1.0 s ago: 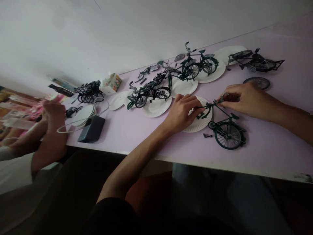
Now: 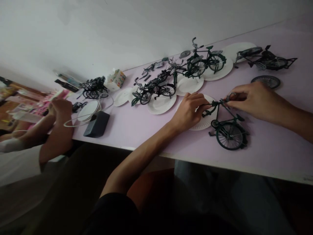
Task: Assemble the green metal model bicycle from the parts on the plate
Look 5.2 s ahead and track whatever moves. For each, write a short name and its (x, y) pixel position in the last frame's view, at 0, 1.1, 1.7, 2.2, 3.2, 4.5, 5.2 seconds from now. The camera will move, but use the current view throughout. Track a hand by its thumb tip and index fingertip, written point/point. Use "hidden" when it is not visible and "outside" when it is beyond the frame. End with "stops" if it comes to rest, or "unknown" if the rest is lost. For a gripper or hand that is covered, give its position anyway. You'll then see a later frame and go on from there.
green model bicycle without front wheel: (225, 124) (248, 84) (247, 108) (243, 114) (234, 121) (210, 125) (210, 126)
tiny dark handlebar grip: hidden hidden (200, 95) (208, 97) (209, 97) hidden hidden
left hand: (212, 105)/(208, 110) (192, 102)/(197, 100) (201, 96)/(200, 88) (211, 100)/(212, 98) (212, 100)/(207, 90) (213, 109)/(218, 99) (210, 108)/(216, 104)
right hand: (224, 102)/(230, 104) (253, 62)/(254, 47) (237, 83)/(231, 84) (228, 94)/(226, 90) (226, 96)/(222, 92) (224, 100)/(218, 103) (221, 102)/(216, 107)

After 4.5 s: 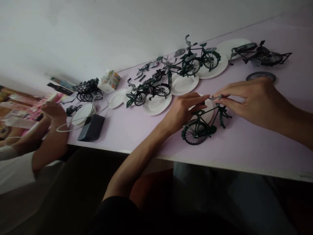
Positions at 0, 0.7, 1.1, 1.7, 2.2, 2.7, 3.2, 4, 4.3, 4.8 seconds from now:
green model bicycle without front wheel: (205, 124) (206, 125) (205, 127) (215, 124) (215, 122) (215, 122) (224, 117) (239, 93) (232, 95) (227, 96)
left hand: (208, 108)/(213, 98) (206, 107)/(211, 102) (207, 108)/(210, 103) (209, 108)/(212, 105) (207, 102)/(211, 99) (209, 103)/(214, 100) (208, 101)/(213, 93) (215, 143)/(206, 130) (208, 129)/(205, 131) (198, 104)/(201, 101)
right hand: (219, 99)/(213, 101) (216, 101)/(211, 105) (216, 102)/(211, 106) (214, 98)/(209, 99) (228, 81)/(223, 85) (217, 123)/(209, 95) (220, 114)/(212, 103) (233, 82)/(227, 79) (230, 82)/(219, 82) (228, 80)/(216, 82)

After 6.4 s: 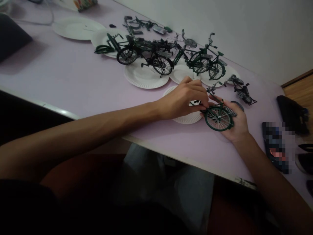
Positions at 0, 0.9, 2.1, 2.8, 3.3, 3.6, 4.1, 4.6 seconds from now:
green model bicycle without front wheel: (218, 111) (206, 127) (171, 110) (170, 109) (183, 105) (186, 105) (185, 104) (185, 106)
left hand: (208, 108)/(206, 110) (194, 131)/(189, 142) (167, 119)/(167, 121) (166, 120)/(165, 121) (176, 114)/(178, 115) (178, 114)/(184, 109) (180, 114)/(185, 102) (182, 116)/(186, 102)
right hand: (222, 99)/(210, 97) (220, 104)/(209, 109) (213, 106)/(212, 106) (202, 119)/(200, 120) (218, 110)/(215, 110) (217, 107)/(217, 107) (186, 117)/(180, 118) (187, 118)/(182, 119)

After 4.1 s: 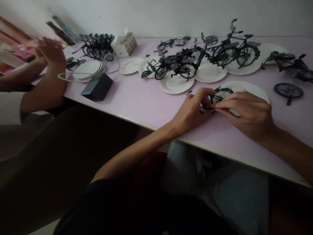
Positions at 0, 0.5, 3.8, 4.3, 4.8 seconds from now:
small black screwdriver: (289, 101) (289, 101) (276, 102) (286, 74) (215, 91)
left hand: (211, 109)/(214, 96) (213, 111)/(215, 96) (207, 109)/(212, 99) (203, 106)/(208, 98) (205, 106)/(209, 98)
right hand: (218, 110)/(212, 111) (219, 111)/(214, 112) (278, 106)/(272, 100) (280, 74)/(286, 56) (212, 93)/(211, 87)

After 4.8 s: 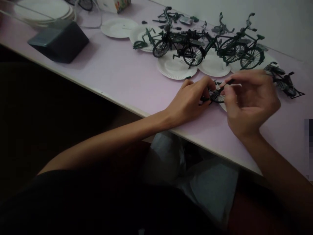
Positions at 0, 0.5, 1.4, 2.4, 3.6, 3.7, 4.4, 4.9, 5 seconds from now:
small black screwdriver: (226, 86) (223, 86) (219, 88) (219, 91) (220, 90) (219, 89) (219, 92) (214, 94) (215, 94)
right hand: (226, 86)/(227, 79) (224, 85)/(227, 81) (225, 88)/(216, 84) (212, 92)/(216, 93) (219, 96)/(210, 80) (218, 95)/(211, 80) (216, 93)/(208, 83) (209, 96)/(208, 99) (209, 96)/(211, 98)

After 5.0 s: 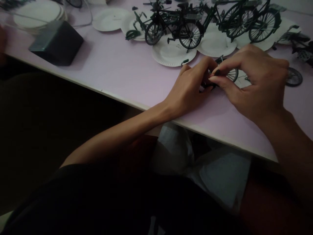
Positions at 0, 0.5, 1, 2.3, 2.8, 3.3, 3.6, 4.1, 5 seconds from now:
green model bicycle without front wheel: (218, 74) (214, 75) (217, 73) (215, 74) (208, 67) (265, 46) (292, 44) (282, 45) (274, 51)
small black screwdriver: (216, 73) (217, 72) (212, 78) (280, 60) (283, 75) hidden hidden hidden hidden
left hand: (208, 86)/(212, 75) (207, 86)/(213, 75) (207, 84)/(212, 79) (207, 88)/(213, 78) (203, 79)/(207, 80) (251, 62)/(250, 66) (276, 49)/(274, 46) (266, 54)/(268, 44) (256, 54)/(263, 53)
right hand: (209, 77)/(212, 80) (214, 80)/(199, 69) (202, 88)/(215, 83) (264, 52)/(269, 46) (272, 74)/(277, 75) (276, 40)/(260, 61) (279, 47)/(268, 55) (277, 50)/(267, 62) (273, 54)/(261, 60)

